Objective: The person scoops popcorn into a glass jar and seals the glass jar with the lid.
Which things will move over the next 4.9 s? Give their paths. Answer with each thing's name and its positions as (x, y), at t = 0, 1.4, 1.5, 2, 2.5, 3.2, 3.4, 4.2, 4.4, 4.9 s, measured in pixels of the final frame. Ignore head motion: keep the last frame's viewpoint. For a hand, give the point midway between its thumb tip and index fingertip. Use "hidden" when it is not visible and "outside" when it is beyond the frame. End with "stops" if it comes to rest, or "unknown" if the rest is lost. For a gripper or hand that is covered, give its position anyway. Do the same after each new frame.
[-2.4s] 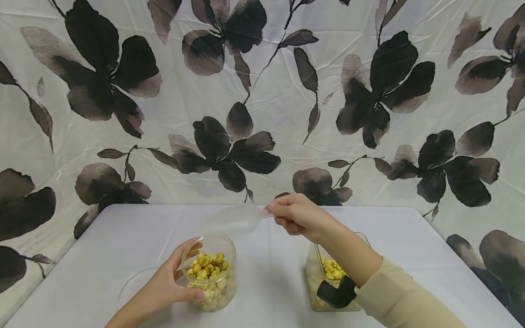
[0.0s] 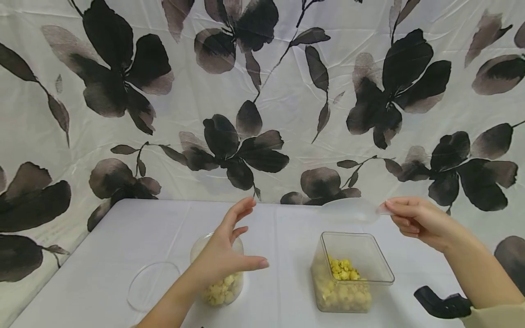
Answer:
translucent plastic scoop: (353, 211) (343, 263) (344, 260) (354, 265) (354, 269) (353, 263) (353, 269) (351, 272) stops
left hand: (254, 226) (323, 258) (324, 257) unknown
right hand: (374, 207) (348, 259) (352, 254) (361, 258) (358, 262) (355, 251) (356, 258) (355, 263) (358, 265) (359, 265)

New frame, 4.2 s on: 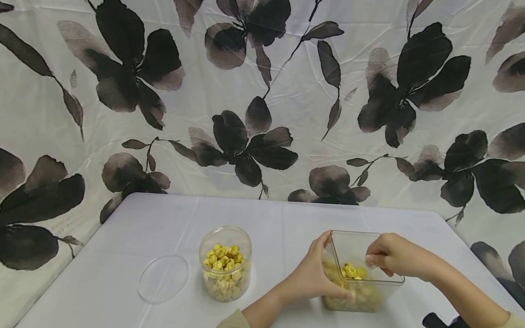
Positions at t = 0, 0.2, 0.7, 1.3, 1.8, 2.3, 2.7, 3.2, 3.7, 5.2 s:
translucent plastic scoop: (360, 272) (360, 273) (360, 274) (359, 273) (360, 272) (363, 270) (362, 265) (365, 269) (363, 260) (365, 265)
scoopful of yellow popcorn: hidden hidden hidden (353, 272) (355, 271) (358, 269) (357, 264) (361, 269) (357, 258) (359, 264)
right hand: (364, 264) (368, 265) (368, 265) (367, 263) (370, 261) (377, 260) (377, 256) (380, 259) (380, 252) (383, 254)

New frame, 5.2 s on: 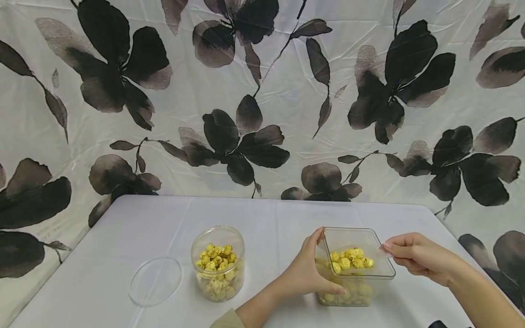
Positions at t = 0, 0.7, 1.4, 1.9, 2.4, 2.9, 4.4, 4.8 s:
translucent plastic scoop: (356, 261) (362, 264) (362, 262) (361, 263) (360, 257) (359, 252) (356, 232) (353, 225)
scoopful of yellow popcorn: (351, 260) (358, 262) (358, 260) (357, 261) (356, 254) (356, 250) (352, 229) (347, 222)
right hand: (374, 249) (381, 252) (380, 253) (380, 253) (383, 249) (383, 247) (381, 231) (376, 224)

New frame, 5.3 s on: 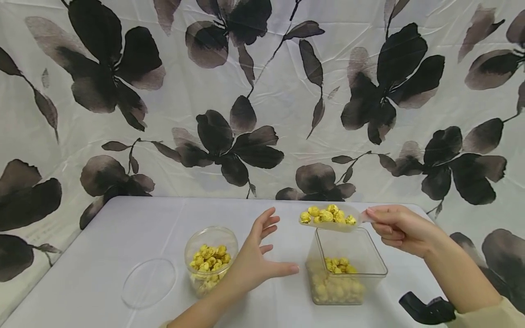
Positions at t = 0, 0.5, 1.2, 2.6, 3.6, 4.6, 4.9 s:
translucent plastic scoop: (332, 219) (312, 216) (280, 220) (227, 235) (266, 202) (324, 206) (336, 207)
scoopful of yellow popcorn: (327, 216) (307, 214) (275, 218) (218, 243) hidden hidden hidden
left hand: (278, 232) (240, 230) (198, 241) (201, 254) (201, 254) (193, 245) (193, 239)
right hand: (356, 216) (335, 213) (303, 213) (234, 225) (293, 197) (348, 204) (359, 207)

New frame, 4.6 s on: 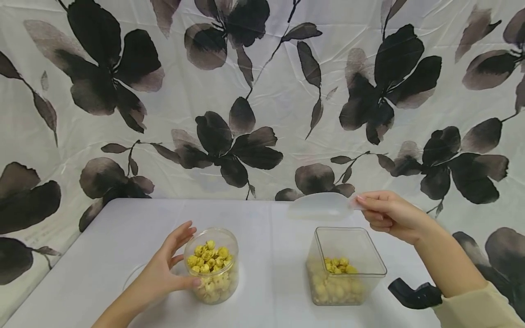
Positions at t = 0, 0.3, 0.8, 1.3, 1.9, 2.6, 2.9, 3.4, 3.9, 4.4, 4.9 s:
translucent plastic scoop: (322, 206) (335, 207) (350, 209) (360, 217) (367, 231) (345, 256) (346, 260) (345, 265) (341, 269) (338, 266) (344, 264)
left hand: (192, 246) (192, 240) (196, 229) (218, 225) (275, 244) (321, 249) stops
right hand: (346, 204) (357, 207) (373, 209) (381, 212) (378, 220) (352, 251) (351, 251) (348, 254) (342, 261) (339, 260) (350, 254)

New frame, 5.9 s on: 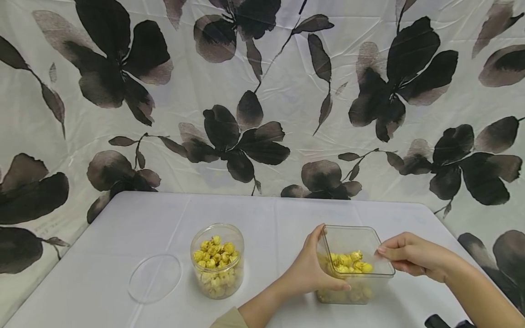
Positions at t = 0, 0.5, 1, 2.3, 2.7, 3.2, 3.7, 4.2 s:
right hand: (368, 254) (370, 250) (361, 239) (373, 252) (371, 254) (375, 251) (373, 247) (380, 250)

